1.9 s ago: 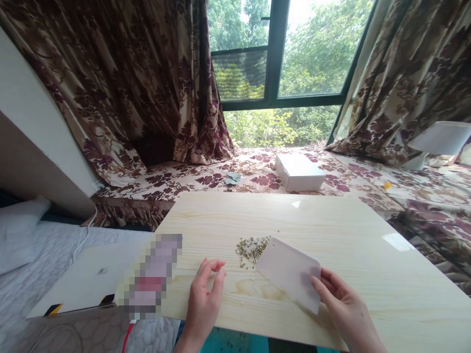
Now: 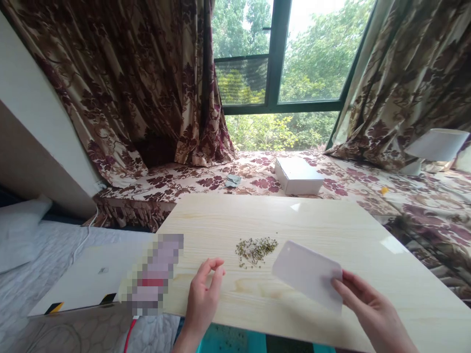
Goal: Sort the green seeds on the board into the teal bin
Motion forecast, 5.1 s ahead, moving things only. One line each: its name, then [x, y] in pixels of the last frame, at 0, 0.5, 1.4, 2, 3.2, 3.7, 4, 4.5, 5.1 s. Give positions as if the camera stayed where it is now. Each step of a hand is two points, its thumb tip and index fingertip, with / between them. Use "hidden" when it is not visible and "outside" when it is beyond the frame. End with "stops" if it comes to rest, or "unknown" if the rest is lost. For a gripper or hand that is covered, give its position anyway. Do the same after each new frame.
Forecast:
white plastic scraper card: [308, 277] [302, 248] [303, 249] [303, 254] [297, 259] [288, 261] [294, 284] [308, 271] [298, 254]
right hand: [330, 277]/[328, 271] [319, 248]/[319, 245] [324, 251]/[319, 247] [325, 256]/[320, 251] [319, 256]/[313, 252] [303, 249]/[298, 249] [310, 266]/[303, 266] [329, 265]/[321, 262] [317, 248]/[312, 245]

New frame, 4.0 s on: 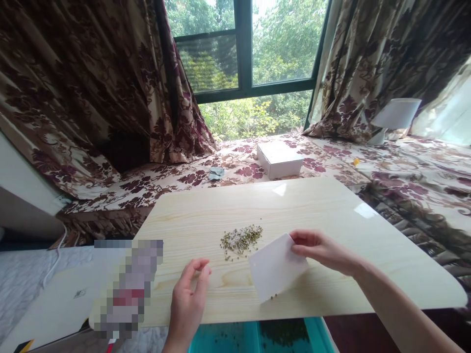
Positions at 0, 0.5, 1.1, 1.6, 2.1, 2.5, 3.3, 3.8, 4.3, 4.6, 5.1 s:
white plastic scraper card: [277, 267] [290, 251] [281, 235] [279, 232] [275, 232] [273, 231] [278, 256] [287, 258] [273, 233] [271, 233] [266, 236]
right hand: [291, 246]/[285, 247] [309, 242]/[302, 240] [298, 226]/[293, 225] [296, 225]/[291, 223] [293, 225]/[289, 222] [290, 223]/[286, 223] [293, 239]/[287, 239] [306, 246]/[297, 244] [289, 226]/[286, 223] [287, 227]/[283, 224] [283, 228]/[279, 226]

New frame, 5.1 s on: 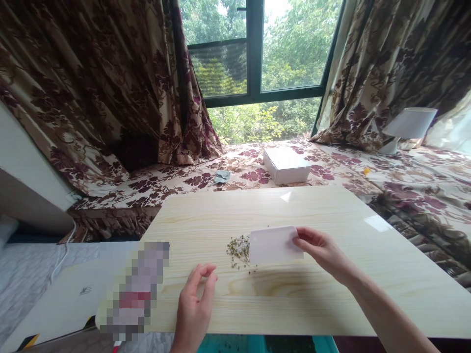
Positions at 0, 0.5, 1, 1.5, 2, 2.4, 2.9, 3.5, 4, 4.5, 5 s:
white plastic scraper card: [275, 245] [283, 249] [282, 245] [274, 249] [255, 254] [255, 238] [200, 248] [199, 254] [216, 283] [248, 278] [300, 261]
left hand: [214, 273]/[214, 267] [214, 273]/[214, 267] [215, 273]/[214, 268] [213, 271]/[214, 266] [209, 270]/[211, 266] [204, 270]/[208, 265] [159, 294]/[165, 282] [160, 285]/[153, 269] [168, 279]/[162, 265] [211, 270]/[213, 263] [212, 272]/[215, 269]
right hand: [293, 238]/[289, 235] [301, 241]/[294, 238] [300, 239]/[295, 236] [292, 244]/[287, 241] [271, 245]/[266, 242] [270, 233]/[266, 230] [216, 235]/[212, 234] [218, 242]/[214, 239] [235, 257]/[229, 254] [266, 253]/[260, 250] [321, 254]/[312, 252]

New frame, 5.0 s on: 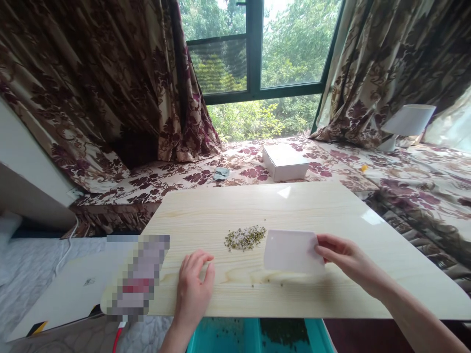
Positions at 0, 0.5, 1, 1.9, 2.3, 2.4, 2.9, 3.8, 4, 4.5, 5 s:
white plastic scraper card: [294, 251] [296, 271] [296, 274] [271, 272] [299, 257] [299, 257] [269, 302] [287, 221] [289, 228] [295, 238] [291, 239]
right hand: [313, 244]/[305, 243] [313, 259]/[304, 259] [320, 267]/[311, 264] [285, 251]/[279, 252] [324, 258]/[317, 250] [323, 259]/[318, 251] [299, 296]/[292, 286] [307, 224]/[304, 221] [311, 231]/[307, 228] [321, 241]/[317, 238] [314, 240]/[311, 236]

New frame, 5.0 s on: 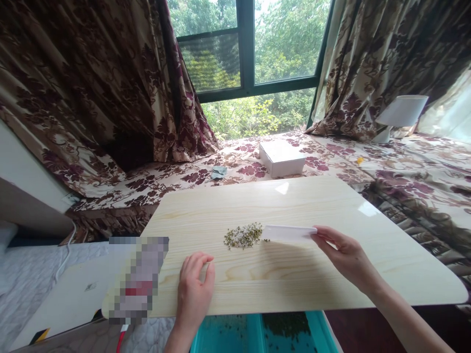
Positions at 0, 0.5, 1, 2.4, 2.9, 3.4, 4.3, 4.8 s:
white plastic scraper card: [289, 235] [298, 237] [299, 239] [272, 250] [292, 239] stops
right hand: [312, 235]/[309, 231] [321, 239]/[320, 235] [324, 240]/[322, 236] [296, 252]/[289, 246] [317, 243]/[312, 235] [322, 242]/[318, 235] [321, 243]/[317, 236] [317, 240]/[315, 235]

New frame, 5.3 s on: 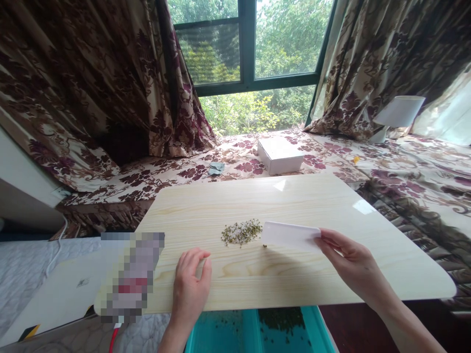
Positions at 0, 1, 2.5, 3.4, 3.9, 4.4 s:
white plastic scraper card: [291, 237] [298, 273] [294, 237] [293, 240] [283, 237] [280, 236]
right hand: [315, 239]/[312, 234] [323, 265]/[314, 260] [316, 238]/[312, 234] [316, 241]/[313, 237] [305, 237]/[301, 233] [300, 235]/[295, 230]

